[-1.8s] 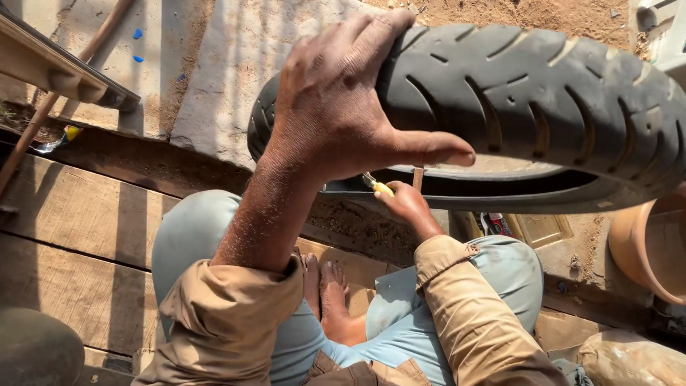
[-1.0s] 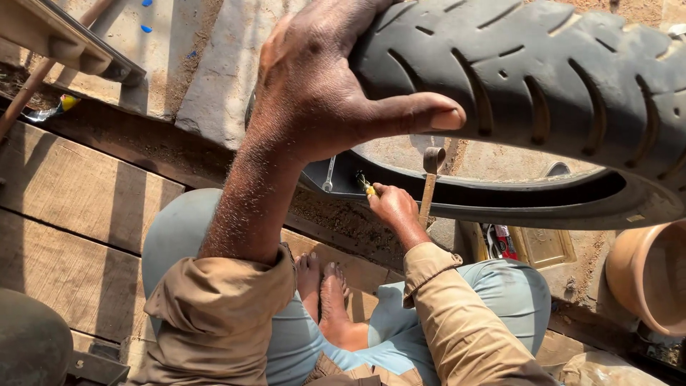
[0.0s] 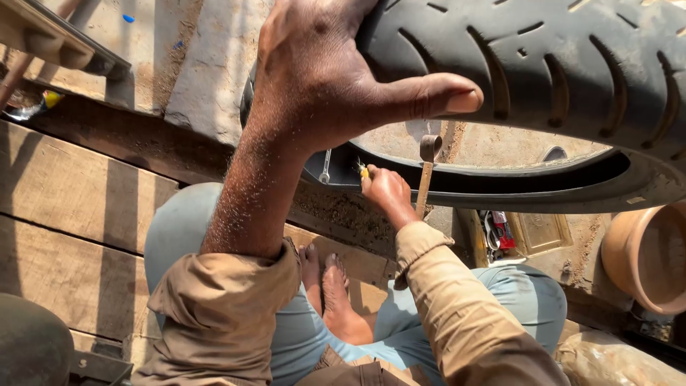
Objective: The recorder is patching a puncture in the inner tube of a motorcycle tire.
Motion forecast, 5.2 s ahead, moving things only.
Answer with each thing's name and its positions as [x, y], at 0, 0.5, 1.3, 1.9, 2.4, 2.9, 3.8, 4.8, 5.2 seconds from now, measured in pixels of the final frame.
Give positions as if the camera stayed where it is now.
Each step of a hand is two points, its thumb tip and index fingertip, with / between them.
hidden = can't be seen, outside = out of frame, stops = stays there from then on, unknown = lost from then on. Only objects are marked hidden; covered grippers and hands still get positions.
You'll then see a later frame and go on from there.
black motorcycle tire: [495, 77] [505, 76] [506, 78] [509, 74] [505, 74] [511, 69] [508, 70] [521, 65] [523, 67]
left hand: [450, 109]/outside [464, 105]/outside [465, 103]/outside [474, 98]/outside [468, 94]/outside [470, 100]/outside [471, 96]/outside [490, 95]/outside [488, 92]/outside

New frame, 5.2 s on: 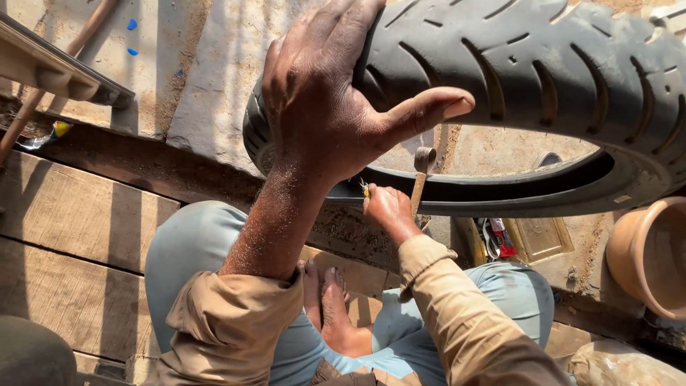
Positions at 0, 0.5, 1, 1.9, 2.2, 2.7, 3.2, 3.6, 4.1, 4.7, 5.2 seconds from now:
black motorcycle tire: [491, 84] [485, 77] [488, 78] [486, 78] [486, 82] [480, 84] [478, 84] [472, 83] [491, 88] [481, 90] [474, 85]
left hand: [461, 107]/outside [450, 106]/outside [457, 103]/outside [451, 104]/outside [453, 107]/outside [447, 103]/outside [451, 106]/outside [435, 108]/outside [453, 112]/outside [446, 106]/outside [438, 107]/[385, 7]
right hand: [370, 193]/[372, 191] [367, 193]/[370, 191] [366, 192]/[369, 185] [370, 200]/[368, 182] [370, 199]/[368, 181] [363, 195]/[362, 181] stops

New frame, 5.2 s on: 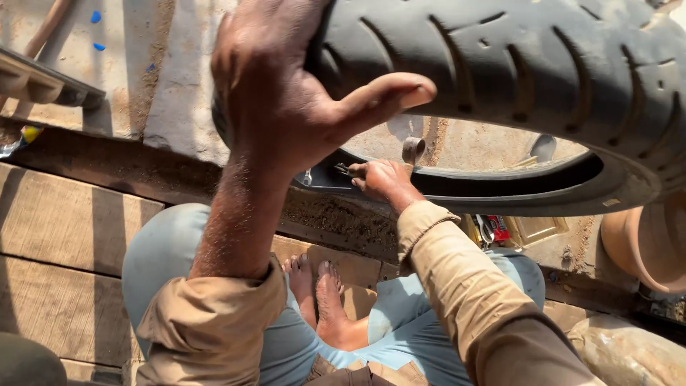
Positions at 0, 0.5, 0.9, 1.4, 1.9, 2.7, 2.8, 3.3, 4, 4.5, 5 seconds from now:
black motorcycle tire: [461, 77] [461, 77] [465, 85] [459, 84] [470, 89] [478, 81] [465, 86] [469, 84] [468, 87] [482, 84] [473, 94]
left hand: [421, 103]/outside [414, 98]/outside [427, 104]/outside [422, 108]/outside [432, 108]/outside [435, 106]/outside [429, 102]/outside [431, 102]/outside [438, 102]/outside [434, 108]/outside [438, 114]/outside

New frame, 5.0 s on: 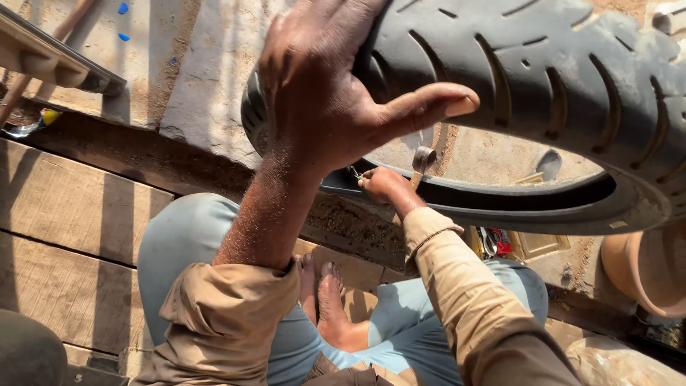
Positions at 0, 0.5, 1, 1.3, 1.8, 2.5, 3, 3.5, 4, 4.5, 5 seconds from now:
left hand: [460, 108]/outside [452, 104]/outside [454, 98]/outside [459, 98]/outside [457, 105]/outside [449, 108]/outside [459, 103]/outside [443, 106]/outside [469, 104]/outside [446, 104]/outside [451, 106]/outside

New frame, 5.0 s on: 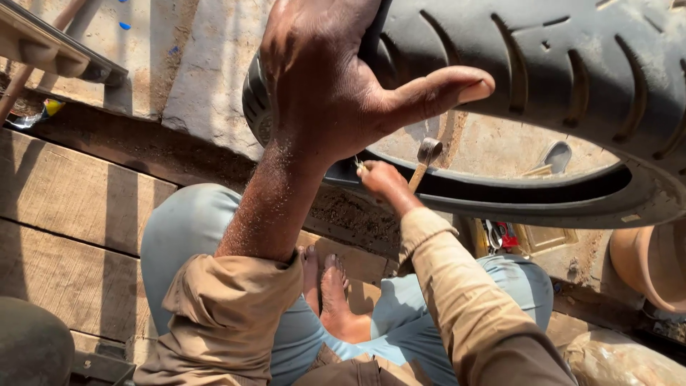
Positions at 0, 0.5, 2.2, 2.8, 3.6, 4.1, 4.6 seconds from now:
black motorcycle tire: [510, 80] [499, 85] hidden [489, 78] [510, 73] [507, 84] [506, 84]
left hand: [458, 101]/outside [470, 92]/outside unknown
right hand: [357, 175]/[364, 171] [361, 180]/[367, 174] [355, 175]/[362, 167] [355, 178]/[360, 171] [354, 167]/[354, 182] [352, 173]/[358, 180] [354, 167]/[360, 173]

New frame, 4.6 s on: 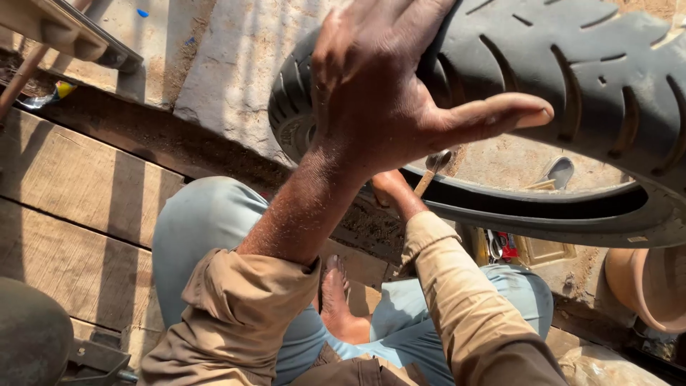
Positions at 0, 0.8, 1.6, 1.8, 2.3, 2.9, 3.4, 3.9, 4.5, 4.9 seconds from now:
black motorcycle tire: [555, 99] [520, 85] [502, 101] [504, 99] [507, 103] [512, 97] [526, 100] [539, 98] [524, 98] [541, 95]
left hand: [526, 125]/outside [567, 130]/outside [451, 135]/[399, 1] [461, 130]/[408, 1] [477, 125]/outside [481, 127]/outside [489, 132]/outside [470, 131]/[427, 1] [484, 123]/outside [485, 128]/outside
right hand: [363, 167]/[368, 173] [369, 166]/[375, 170] [363, 176]/[370, 181] [363, 174]/[369, 181] [365, 175]/[371, 177] [366, 172]/[372, 178] [371, 174]/[377, 177] [373, 172]/[377, 176] [377, 183]/[382, 185] [379, 181]/[390, 177]

